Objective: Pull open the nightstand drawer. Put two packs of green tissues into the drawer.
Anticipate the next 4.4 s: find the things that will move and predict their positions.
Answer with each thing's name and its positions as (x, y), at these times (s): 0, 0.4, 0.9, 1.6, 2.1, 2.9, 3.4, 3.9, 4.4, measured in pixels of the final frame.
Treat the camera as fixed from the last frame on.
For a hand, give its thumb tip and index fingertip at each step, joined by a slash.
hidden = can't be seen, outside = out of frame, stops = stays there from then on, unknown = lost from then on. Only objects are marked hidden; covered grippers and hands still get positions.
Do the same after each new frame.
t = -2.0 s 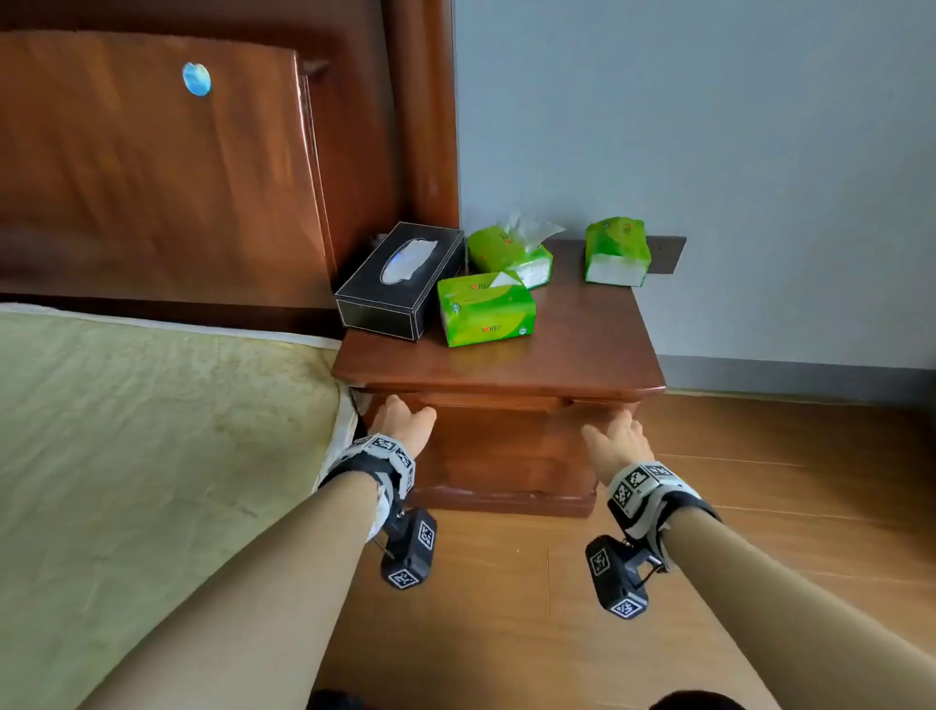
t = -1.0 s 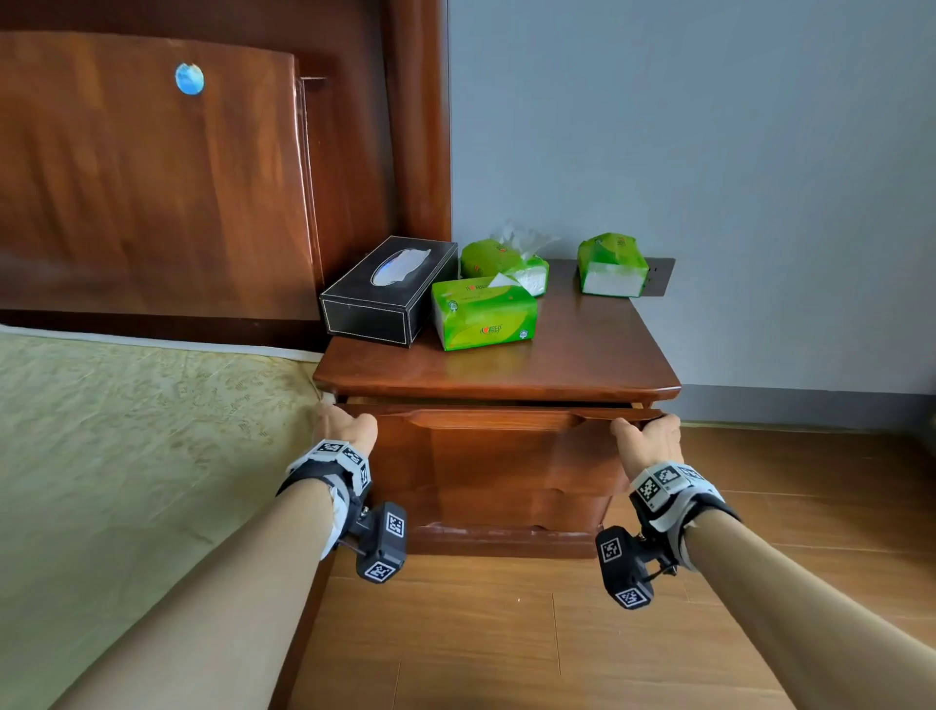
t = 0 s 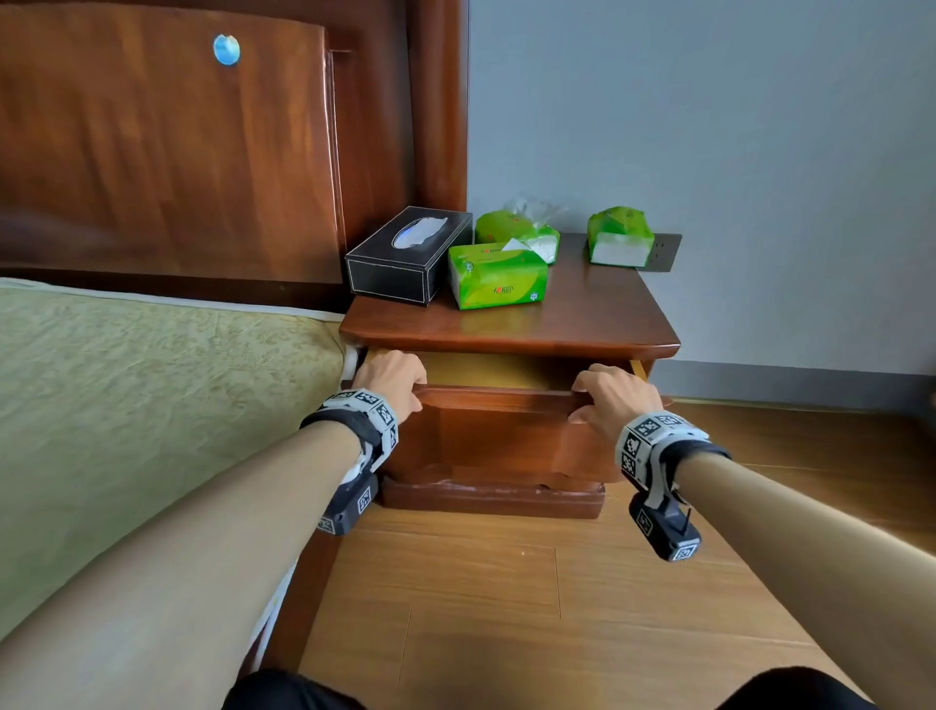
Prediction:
wooden nightstand drawer: (500, 420) (504, 431) (505, 441) (506, 449) (521, 439) stops
left hand: (419, 403)/(420, 385) (408, 442)/(409, 428) (404, 472)/(410, 449) (406, 490)/(411, 461) (462, 390)/(450, 396) (514, 225)/(512, 238) (512, 154)/(509, 172) (513, 222)/(513, 230) (516, 260)/(515, 255)
right hand: (570, 414)/(576, 386) (574, 459)/(582, 428) (578, 491)/(587, 456) (577, 509)/(586, 478) (563, 387)/(580, 410) (641, 237)/(628, 242) (689, 169)/(673, 185) (630, 197)/(629, 207) (619, 213)/(623, 212)

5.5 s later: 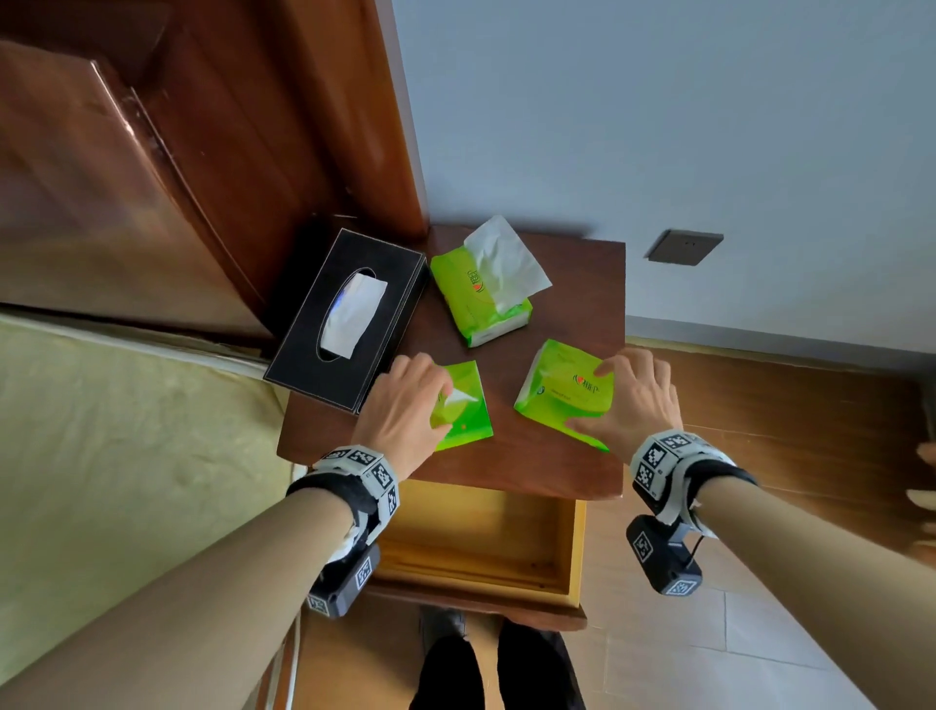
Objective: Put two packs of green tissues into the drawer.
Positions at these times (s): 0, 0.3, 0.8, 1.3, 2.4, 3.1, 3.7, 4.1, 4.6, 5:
green tissue pack: (450, 407) (452, 406) (456, 421) (425, 520) (415, 521) (459, 534) (508, 530) (507, 533) stops
green tissue pack: (570, 392) (566, 388) (561, 412) (535, 531) (502, 542) (508, 500) (494, 492) (494, 492) (494, 492) (505, 493)
left hand: (449, 434)/(444, 401) (453, 460)/(450, 357) (452, 472)/(441, 381) (429, 572)/(417, 469) (402, 570)/(406, 490) (457, 573)/(461, 500) (472, 503)/(466, 499) (473, 495)/(485, 499) (464, 519)/(464, 494) (479, 504)/(469, 455)
right hand: (567, 422)/(598, 375) (564, 440)/(586, 385) (554, 460)/(585, 418) (519, 576)/(559, 534) (514, 570)/(511, 576) (486, 535)/(498, 518) (524, 541)/(543, 503) (531, 547)/(549, 500) (524, 561)/(530, 516) (527, 546)/(528, 511)

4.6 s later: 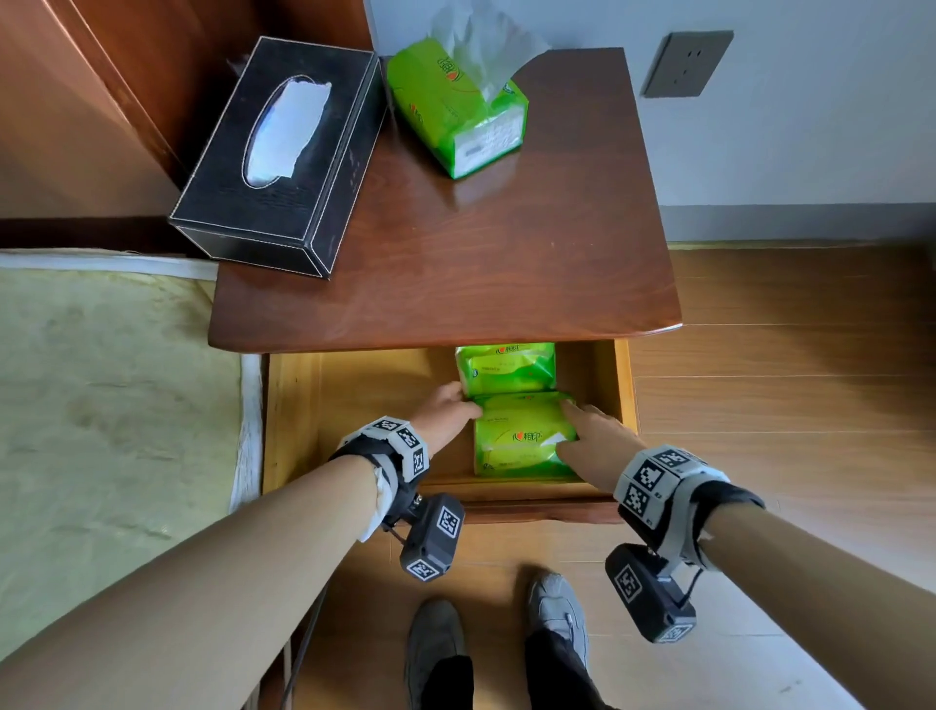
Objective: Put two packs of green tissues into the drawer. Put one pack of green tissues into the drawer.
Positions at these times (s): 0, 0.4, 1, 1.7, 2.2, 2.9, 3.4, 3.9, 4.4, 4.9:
green tissue pack: (524, 435) (525, 435) (525, 435) (554, 432) stops
green tissue pack: (506, 367) (527, 365) (543, 368) stops
green tissue pack with a sheet sticking out: (458, 105) (458, 105) (458, 105) (458, 105) (458, 105) (458, 105) (456, 101) (462, 170) (445, 323) (445, 436)
left hand: (478, 413)/(473, 391) (494, 394)/(471, 346) (465, 436)/(464, 435) (508, 430)/(502, 382) (490, 388)/(504, 369) (418, 67)/(400, 63) (445, 67)/(435, 117) (454, 173)/(445, 160) (416, 329)/(409, 323) (423, 433)/(414, 421)
right hand: (565, 448)/(560, 401) (565, 427)/(556, 394) (586, 416)/(564, 397) (602, 406)/(576, 394) (634, 360)/(603, 350) (539, 28)/(535, 23) (482, 67)/(484, 78) (491, 148)/(492, 152) (540, 270)/(517, 307) (551, 416)/(537, 435)

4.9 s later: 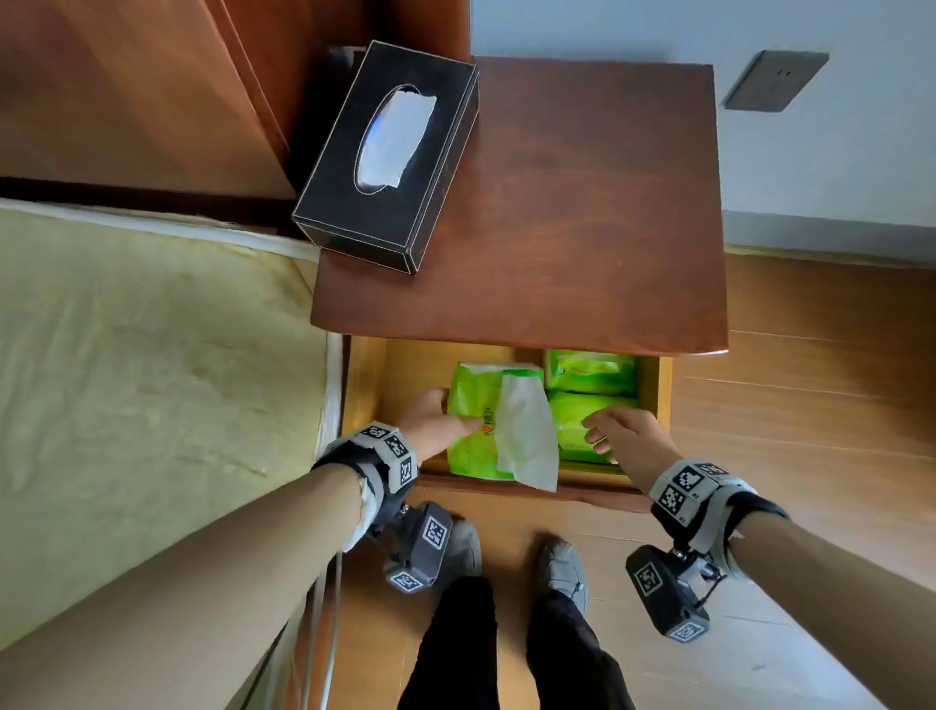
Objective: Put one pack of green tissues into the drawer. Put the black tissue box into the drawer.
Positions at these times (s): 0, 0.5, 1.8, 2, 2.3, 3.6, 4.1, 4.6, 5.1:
green tissue pack with a sheet sticking out: (499, 422) (516, 409) (510, 406) stops
black tissue box: (390, 152) (390, 152) (390, 152) (390, 152) (390, 152) (393, 168) (390, 229) (389, 316) (376, 439)
left hand: (483, 418)/(473, 406) (479, 411)/(478, 395) (452, 354)/(454, 347) (395, 264)/(402, 259) (320, 188)/(300, 159) (356, 176)/(350, 186) (354, 246)/(362, 275) (353, 368)/(352, 352) (328, 523)/(334, 487)
right hand: (595, 417)/(581, 432) (588, 405)/(579, 418) (584, 370)/(567, 369) (570, 277)/(551, 279) (499, 193)/(482, 189) (431, 191)/(427, 206) (435, 255)/(423, 255) (433, 357)/(430, 335) (407, 501)/(441, 425)

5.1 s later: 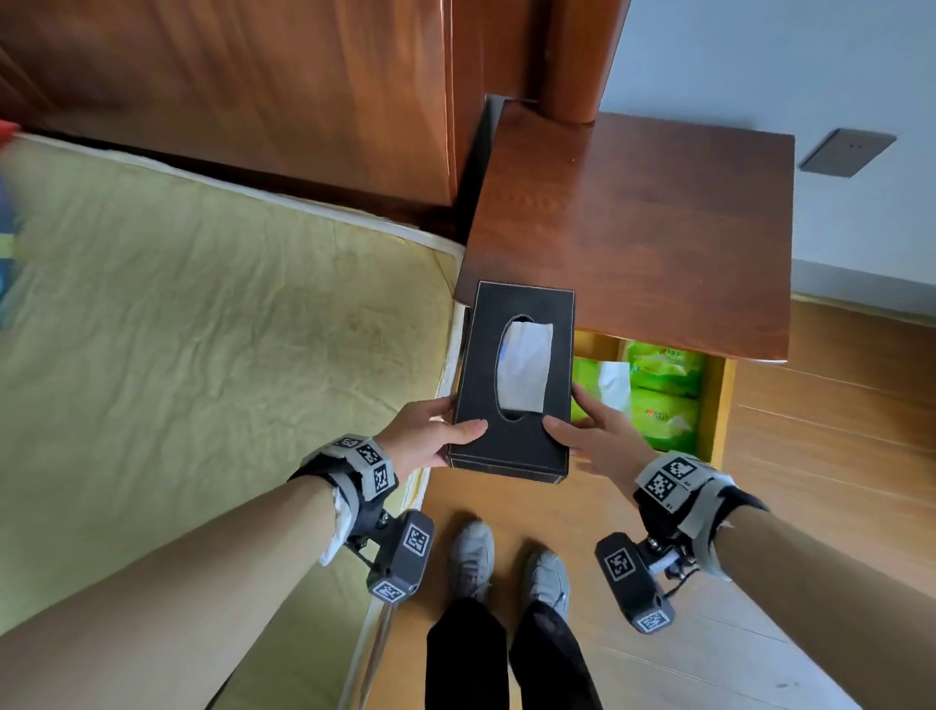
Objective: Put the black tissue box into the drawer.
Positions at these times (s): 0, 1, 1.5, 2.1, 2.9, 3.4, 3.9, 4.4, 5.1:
black tissue box: (515, 379) (514, 408) (521, 368) (517, 358) (519, 368) (520, 361) (520, 363) (518, 362) (527, 363)
left hand: (482, 428)/(483, 407) (493, 424)/(487, 424) (495, 379)/(495, 378) (498, 394)/(487, 342) (509, 406)/(513, 367) (509, 401)/(511, 361) (514, 391)/(504, 380) (496, 394)/(507, 381) (519, 397)/(514, 388)
right hand: (542, 419)/(562, 376) (543, 429)/(547, 414) (549, 382)/(555, 379) (537, 375)/(554, 361) (540, 376)/(549, 370) (586, 397)/(575, 382) (587, 382)/(572, 379) (601, 392)/(592, 362) (590, 396)/(592, 366)

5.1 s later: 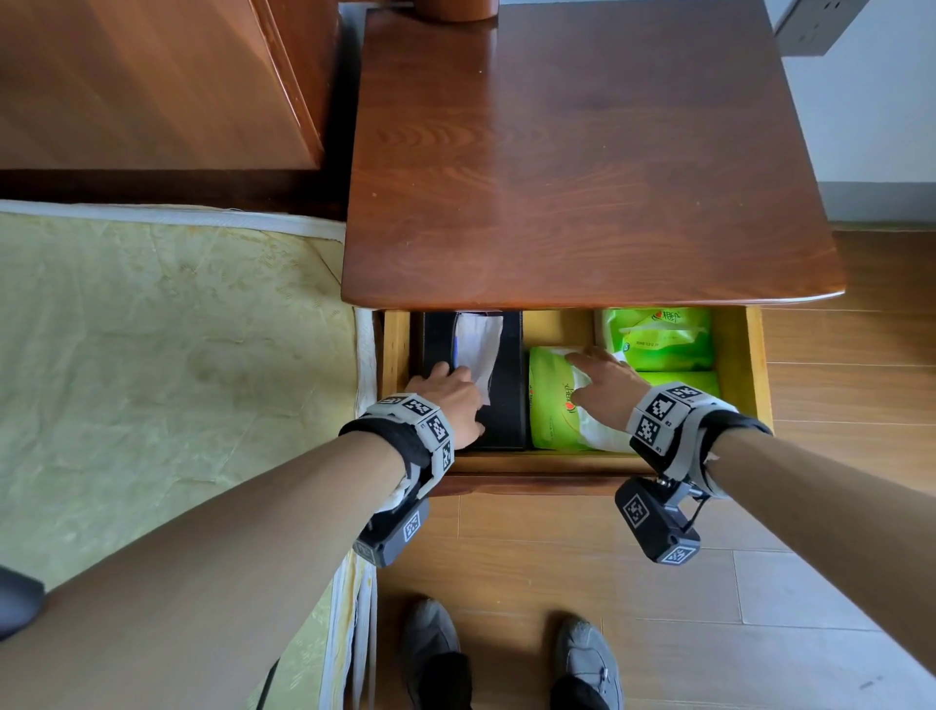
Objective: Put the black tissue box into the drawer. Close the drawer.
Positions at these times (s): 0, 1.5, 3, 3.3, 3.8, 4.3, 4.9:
wooden nightstand drawer: (570, 398) (581, 403) (586, 367) (578, 367) (585, 362) (576, 336) (560, 325)
green tissue pack with a sheet sticking out: (573, 398) (592, 343) (592, 343) (592, 343) (592, 343) hidden hidden
black tissue box: (472, 378) (511, 385) (511, 385) (511, 385) (511, 385) hidden hidden
left hand: (477, 422)/(469, 410) (486, 486)/(490, 466) (506, 399)/(484, 412) (469, 430)/(472, 457) (456, 418)/(456, 439) (446, 352)/(457, 379) (460, 373)/(458, 314)
right hand: (574, 398)/(566, 356) (653, 497)/(654, 465) (651, 422)/(671, 430) (663, 429)/(653, 442) (668, 413)/(657, 418) (664, 352)/(651, 361) (650, 372)/(647, 321)

